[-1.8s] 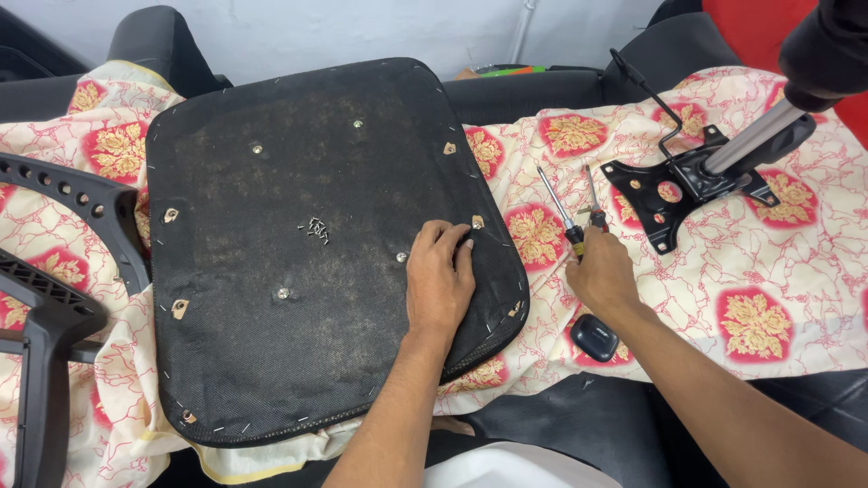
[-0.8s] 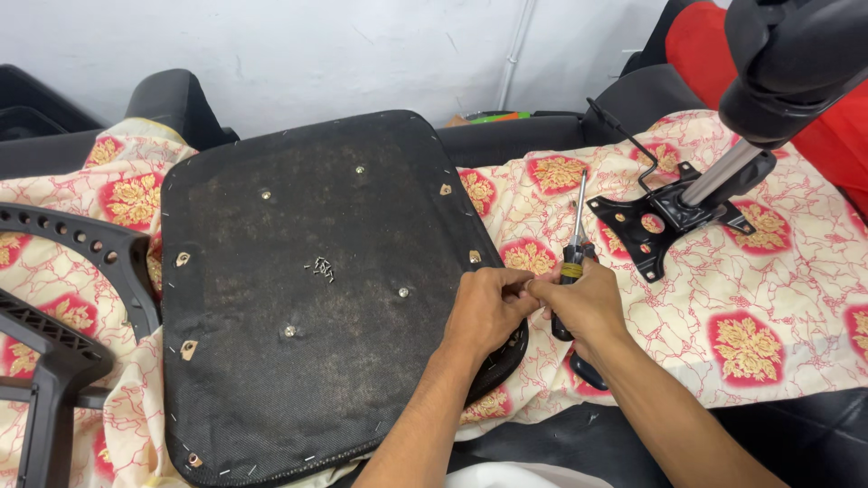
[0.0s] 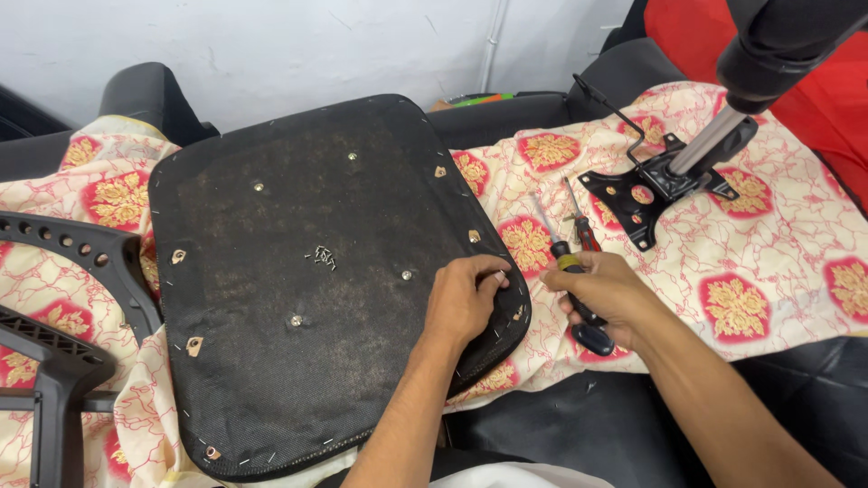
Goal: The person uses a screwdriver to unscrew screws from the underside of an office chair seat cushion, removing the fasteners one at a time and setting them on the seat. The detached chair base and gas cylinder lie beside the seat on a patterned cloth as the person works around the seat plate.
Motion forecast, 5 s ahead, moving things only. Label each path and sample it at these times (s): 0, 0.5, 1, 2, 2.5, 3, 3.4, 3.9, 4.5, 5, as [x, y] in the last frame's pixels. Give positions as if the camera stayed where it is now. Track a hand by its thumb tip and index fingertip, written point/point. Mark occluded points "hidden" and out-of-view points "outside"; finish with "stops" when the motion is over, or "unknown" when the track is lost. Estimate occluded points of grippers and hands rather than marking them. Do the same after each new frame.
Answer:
black and yellow screwdriver: [567, 260] [572, 273] [607, 244] [582, 268] [571, 265] [563, 273] [558, 278] [555, 278] [544, 282] [539, 285]
left hand: [497, 276]/[505, 263] [518, 309]/[515, 293] [521, 308]/[515, 293] [518, 309]/[519, 297] stops
right hand: [544, 278]/[549, 278] [583, 283]/[589, 265] [620, 245]/[629, 231] [584, 266]/[597, 239] [582, 267]/[590, 245] [568, 284]/[566, 244] [573, 286]/[574, 239] [620, 269]/[591, 247] [573, 296]/[577, 257] [606, 303]/[585, 276]

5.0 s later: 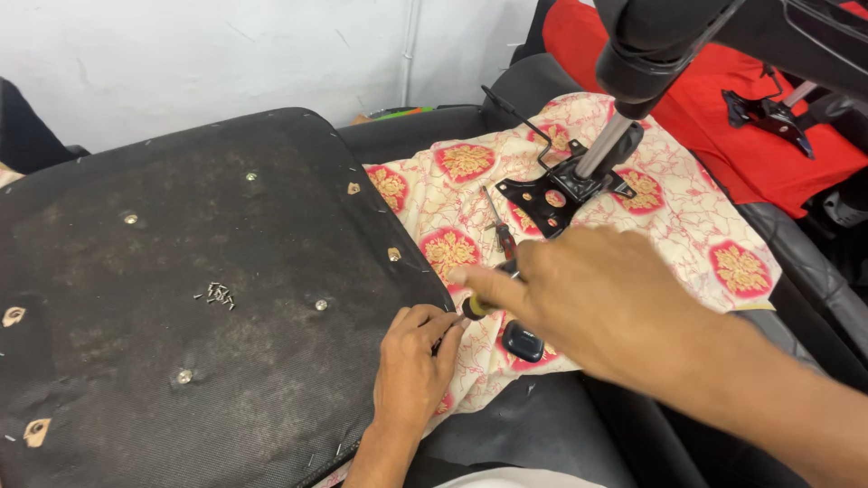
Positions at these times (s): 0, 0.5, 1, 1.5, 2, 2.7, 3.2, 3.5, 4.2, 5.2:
black and yellow screwdriver: [477, 304] [493, 292] [490, 311] [504, 306] [510, 305] [511, 305] [540, 285] [517, 295] [498, 291] [482, 288]
left hand: [458, 328]/[456, 320] [459, 328]/[454, 318] [465, 328]/[462, 321] [463, 328]/[460, 317] [461, 327]/[460, 315] [461, 326]/[462, 314] [460, 323]/[459, 312] [462, 324]/[461, 312] [465, 321]/[463, 312] [468, 322]/[443, 276]
right hand: [550, 319]/[526, 290] [480, 309]/[461, 229] [559, 313]/[521, 291] [530, 311]/[559, 285] [517, 298]/[570, 281] [517, 296]/[578, 304] [531, 302]/[530, 247] [549, 312]/[528, 283] [534, 289]/[529, 271] [537, 266]/[514, 245]

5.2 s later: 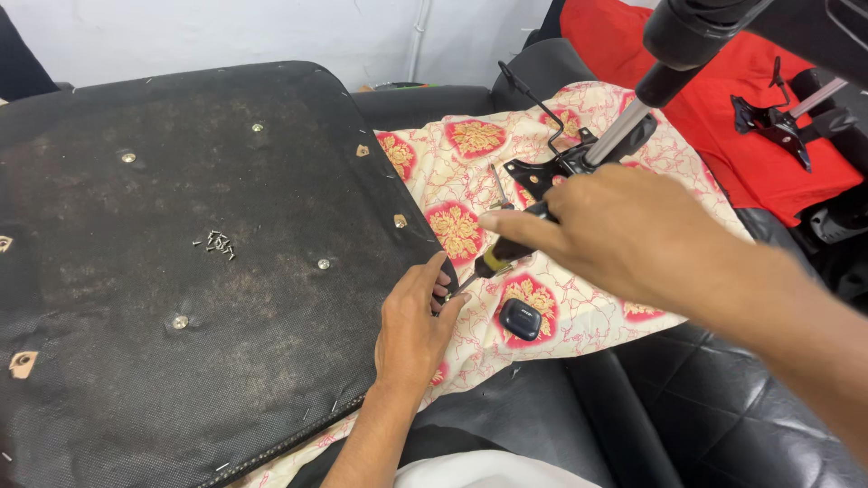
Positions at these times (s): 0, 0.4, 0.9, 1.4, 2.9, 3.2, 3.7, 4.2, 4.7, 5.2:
black and yellow screwdriver: [492, 260] [500, 272] [485, 269] [492, 269] hidden outside outside [551, 484] outside [507, 374]
left hand: [465, 300]/[444, 253] [462, 300]/[445, 254] [462, 302]/[445, 254] [463, 300]/[444, 254] [449, 287]/[450, 276] [441, 326]/[446, 305] [450, 430]/[452, 412] [496, 425]/[500, 405] [499, 402]/[500, 380] [424, 333]/[412, 294]
right hand: [545, 245]/[522, 225] [556, 274]/[568, 224] [553, 244]/[515, 219] [507, 241]/[555, 239] [512, 401]/[513, 399] [514, 464]/[515, 467] outside [552, 472]/[559, 438] outside/[586, 473] [550, 308]/[612, 226]

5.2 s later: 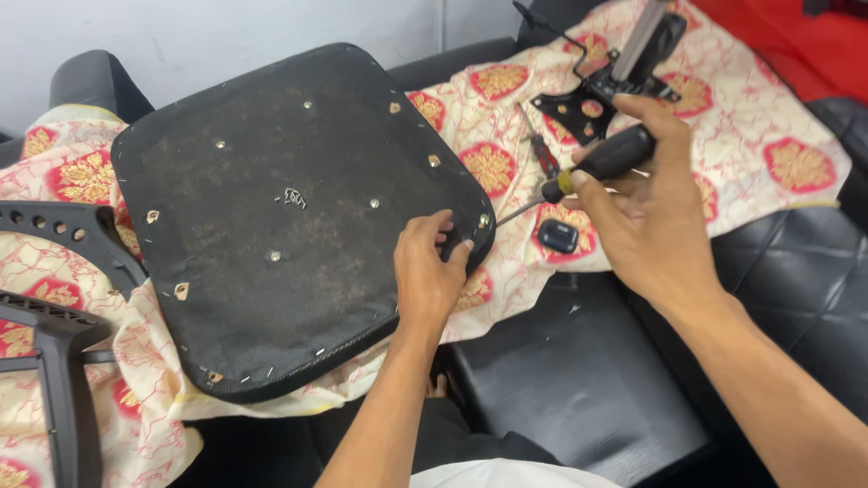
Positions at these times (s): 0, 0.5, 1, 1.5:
black and yellow screwdriver: [566, 183] [504, 178] [491, 180] [495, 177]
small metal screw: [484, 220] [472, 239] stops
left hand: [468, 245]/[453, 214] [472, 246]/[467, 236] stops
right hand: [577, 185]/[620, 106] [519, 190]/[541, 119] stops

